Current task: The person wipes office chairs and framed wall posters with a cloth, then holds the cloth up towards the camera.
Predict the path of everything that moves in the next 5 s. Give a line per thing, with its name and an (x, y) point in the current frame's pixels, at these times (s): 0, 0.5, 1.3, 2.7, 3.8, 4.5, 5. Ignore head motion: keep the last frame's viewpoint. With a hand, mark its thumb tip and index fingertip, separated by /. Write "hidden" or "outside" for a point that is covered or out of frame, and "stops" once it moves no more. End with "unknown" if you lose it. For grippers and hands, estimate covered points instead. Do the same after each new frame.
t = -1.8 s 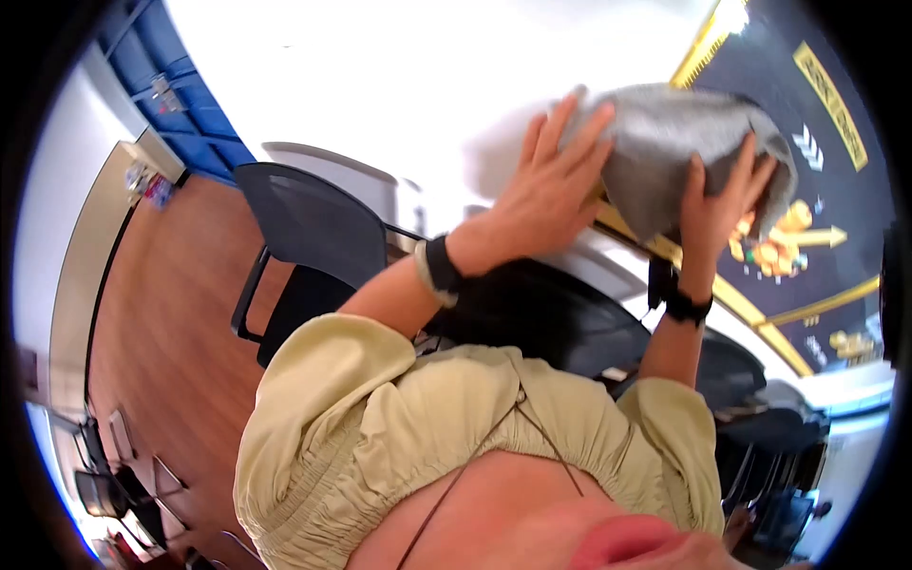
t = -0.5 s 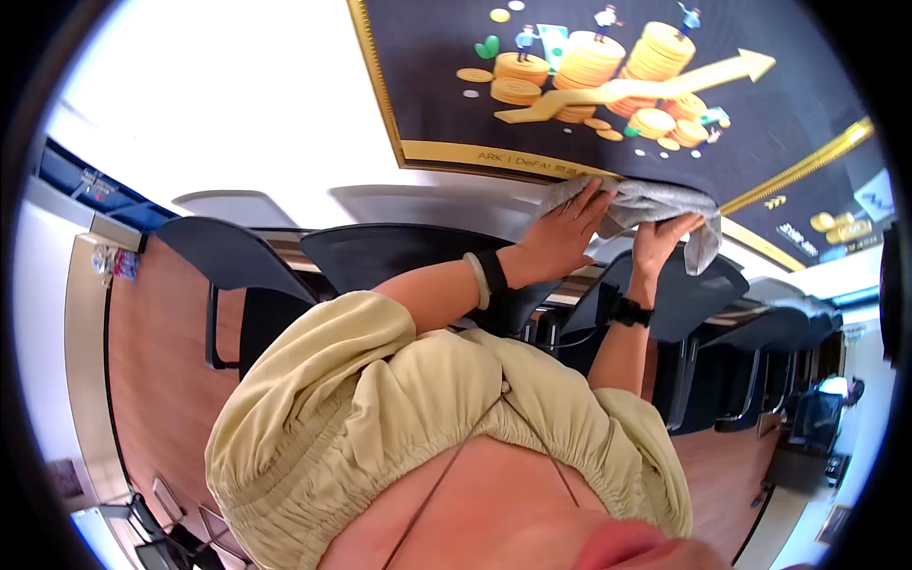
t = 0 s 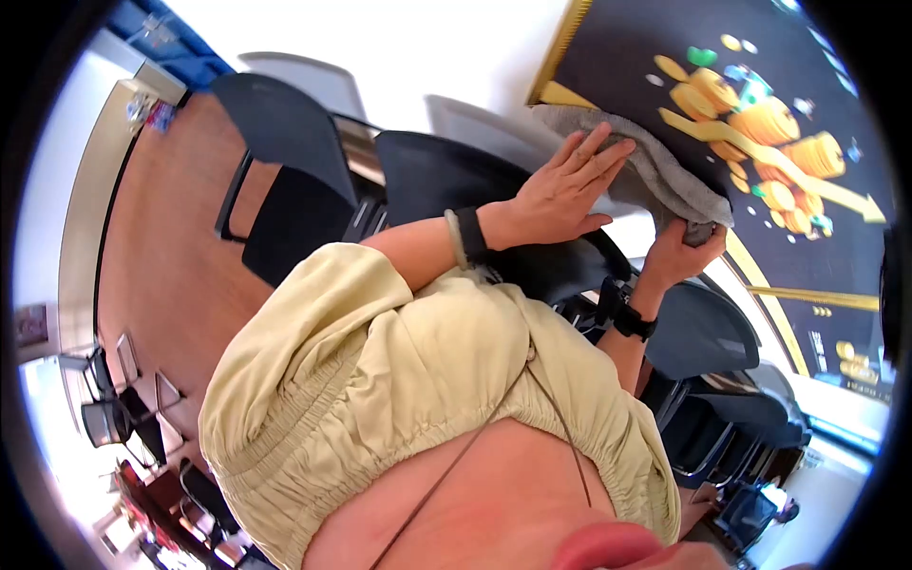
grey cleaning cloth: (656, 168) (438, 152) (566, 204) (446, 197) (408, 188) (548, 245) (444, 177)
left hand: (605, 221)/(623, 161) (407, 196)/(392, 147) (526, 224)/(544, 186) (423, 199)/(421, 195) (395, 187)/(390, 182) (505, 246)/(503, 232) (415, 179)/(420, 160)
right hand: (685, 214)/(719, 213) (468, 167)/(464, 141) (581, 241)/(591, 214) (449, 207)/(453, 187) (415, 193)/(406, 176) (585, 260)/(580, 250) (474, 191)/(478, 150)

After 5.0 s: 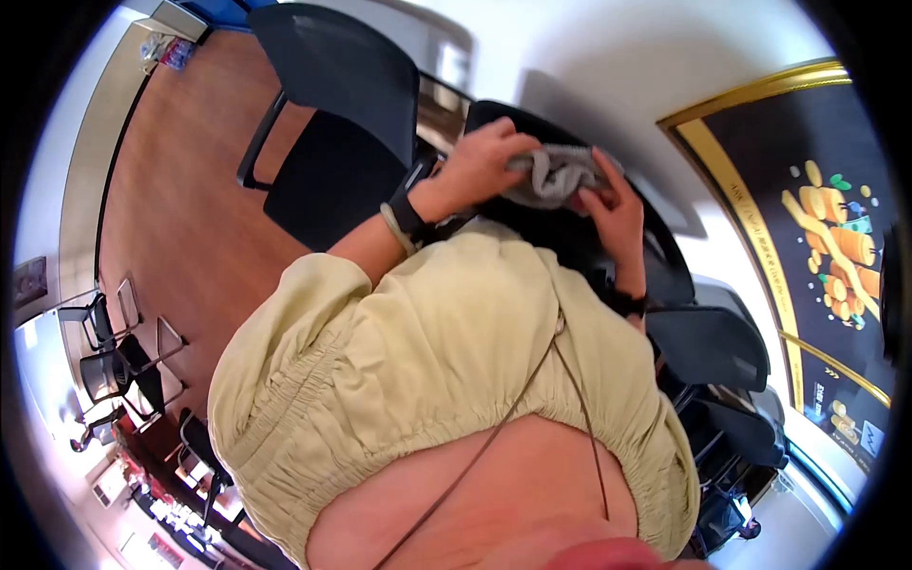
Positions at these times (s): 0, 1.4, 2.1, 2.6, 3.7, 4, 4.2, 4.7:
grey cleaning cloth: (556, 174) (575, 283) (469, 180) (570, 178) (600, 188) (537, 143) (539, 147) (666, 256)
left hand: (523, 169)/(536, 150) (557, 270)/(551, 266) (437, 149)/(438, 142) (528, 125)/(543, 114) (572, 162)/(610, 149) (507, 123)/(527, 98) (515, 130)/(524, 99) (653, 247)/(680, 218)
right hand: (584, 196)/(594, 152) (573, 303)/(574, 293) (493, 207)/(496, 177) (613, 216)/(626, 194) (595, 215)/(625, 178) (540, 163)/(544, 116) (559, 162)/(562, 117) (675, 280)/(697, 256)

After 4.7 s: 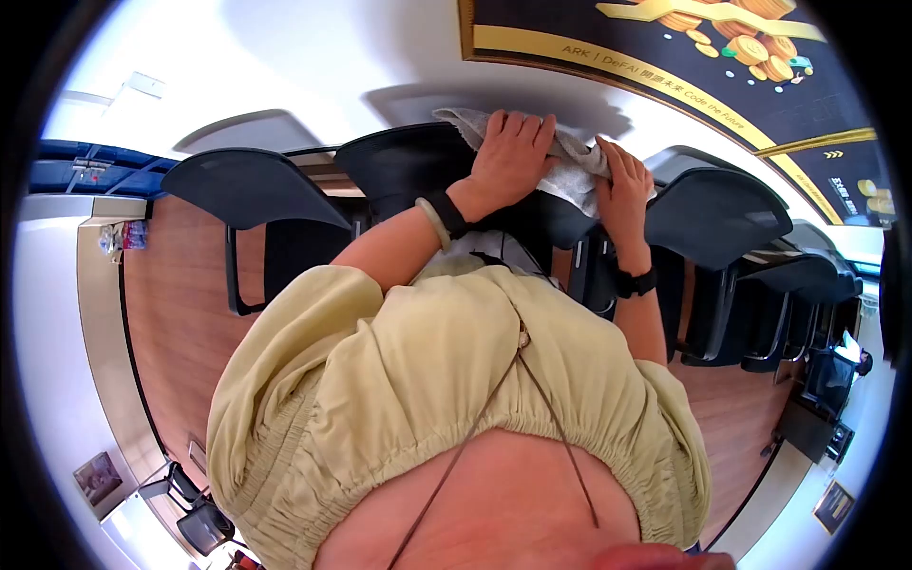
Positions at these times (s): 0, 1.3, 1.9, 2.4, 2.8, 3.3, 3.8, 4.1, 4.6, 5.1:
grey cleaning cloth: (570, 161) (455, 272) (353, 287) (393, 318) (384, 305) (362, 264) (353, 292) (356, 313) (361, 260) (355, 283)
left hand: (551, 162)/(551, 118) (433, 297)/(428, 287) (356, 301)/(350, 292) (387, 336)/(392, 325) (376, 328)/(379, 313) (367, 302)/(358, 294) (372, 354)/(371, 342) (378, 352)/(378, 340) (362, 301)/(362, 287) (368, 337)/(369, 325)
right hand: (601, 177)/(600, 139) (474, 255)/(466, 232) (359, 266)/(333, 263) (389, 293)/(405, 289) (375, 291)/(376, 300) (354, 236)/(349, 211) (371, 324)/(348, 310) (374, 329)/(352, 320) (376, 278)/(362, 245) (365, 312)/(345, 300)

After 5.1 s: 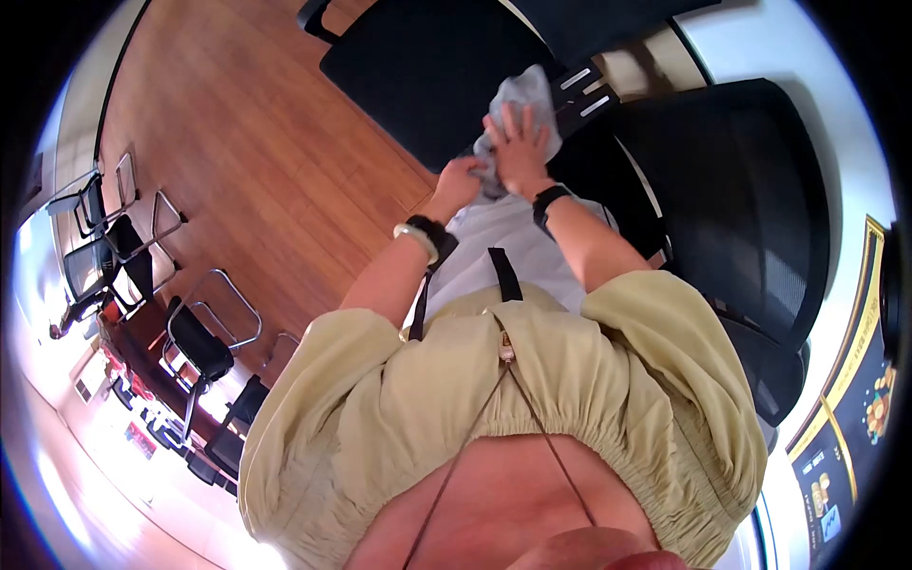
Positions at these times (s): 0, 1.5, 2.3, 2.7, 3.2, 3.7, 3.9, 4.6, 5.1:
grey cleaning cloth: (519, 114) (520, 174) (696, 319) (669, 309) (636, 326) (604, 349) (620, 360) (644, 315) (616, 361)
left hand: (474, 178)/(484, 165) (493, 249)/(492, 242) (660, 340)/(665, 328) (631, 334)/(635, 321) (589, 351)/(592, 339) (569, 357)/(573, 349) (595, 373)/(599, 364) (618, 341)/(621, 329) (608, 361)/(609, 350)
right hand: (497, 151)/(488, 118) (505, 206)/(500, 193) (698, 323)/(722, 314) (668, 308)/(690, 296) (617, 330)/(643, 322) (581, 354)/(601, 347) (617, 366)/(626, 359) (641, 317)/(650, 309) (629, 359)/(636, 350)

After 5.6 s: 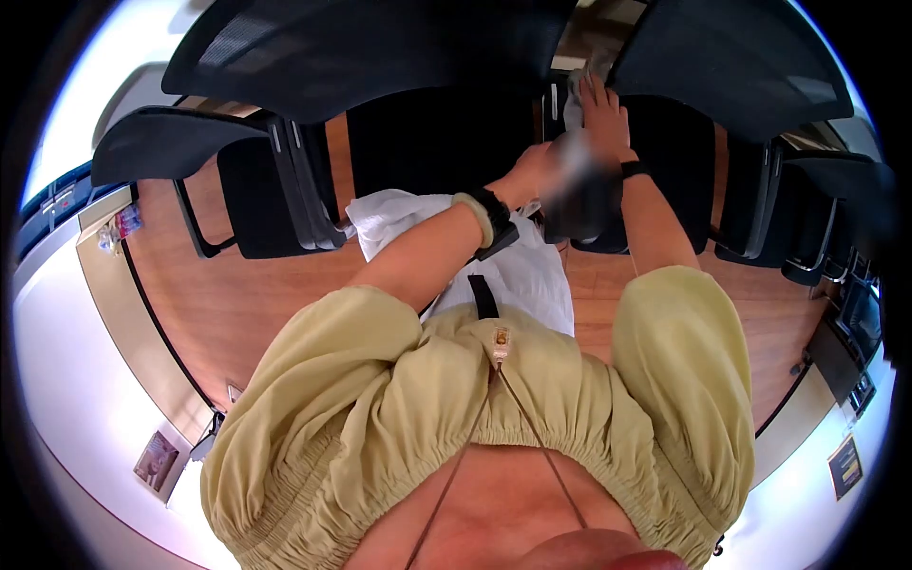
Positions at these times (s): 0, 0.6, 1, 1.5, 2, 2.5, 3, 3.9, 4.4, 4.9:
grey cleaning cloth: (573, 135) (566, 258) (454, 310) (313, 327) (217, 278) (160, 202) (130, 149) (114, 184) (136, 160) (265, 208)
left hand: (570, 182)/(568, 155) (528, 286)/(539, 277) (420, 324)/(429, 309) (307, 347)/(307, 334) (225, 294)/(228, 282) (144, 238)/(142, 216) (119, 185)/(119, 167) (132, 196)/(134, 182) (148, 183)/(153, 167) (220, 228)/(229, 220)
right hand: (591, 114)/(584, 81) (572, 276)/(573, 256) (483, 304)/(489, 296) (324, 320)/(324, 307) (211, 274)/(209, 261) (173, 171)/(176, 152) (127, 106)/(127, 93) (93, 178)/(86, 175) (121, 131)/(107, 125) (303, 182)/(309, 177)

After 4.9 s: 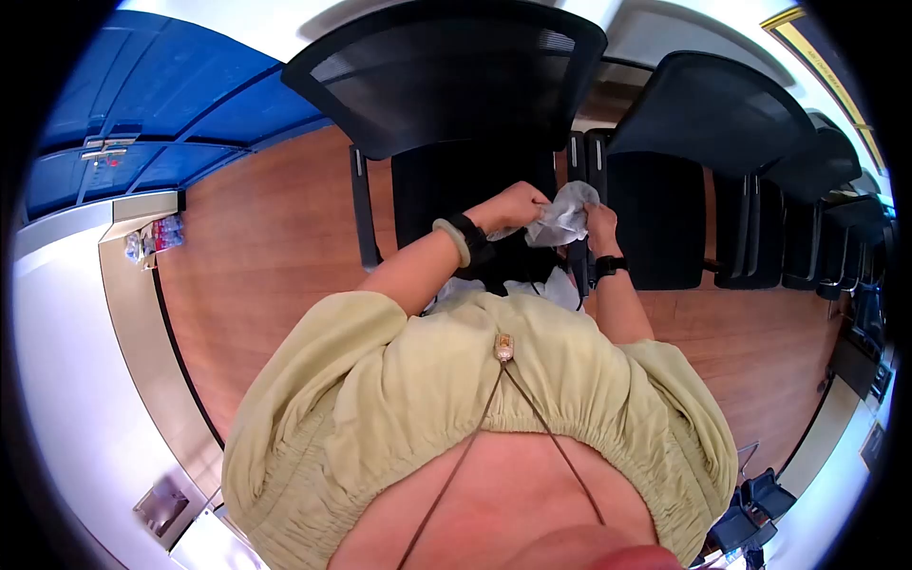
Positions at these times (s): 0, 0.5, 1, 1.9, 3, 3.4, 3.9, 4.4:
grey cleaning cloth: (563, 215) (562, 170) (572, 180) (550, 284) (362, 200) (366, 240) (366, 271) (352, 76)
left hand: (540, 217)/(550, 212) (551, 205)/(556, 193) (567, 234)/(572, 223) (527, 296)/(536, 293) (358, 231)/(361, 219) (374, 285)/(378, 273) (384, 297)/(391, 287) (312, 116)/(320, 94)
right hand: (585, 202)/(582, 200) (566, 151)/(572, 121) (575, 176)/(574, 149) (558, 286)/(565, 274) (364, 176)/(354, 158) (372, 232)/(359, 213) (385, 273)/(366, 269) (404, 53)/(362, 37)

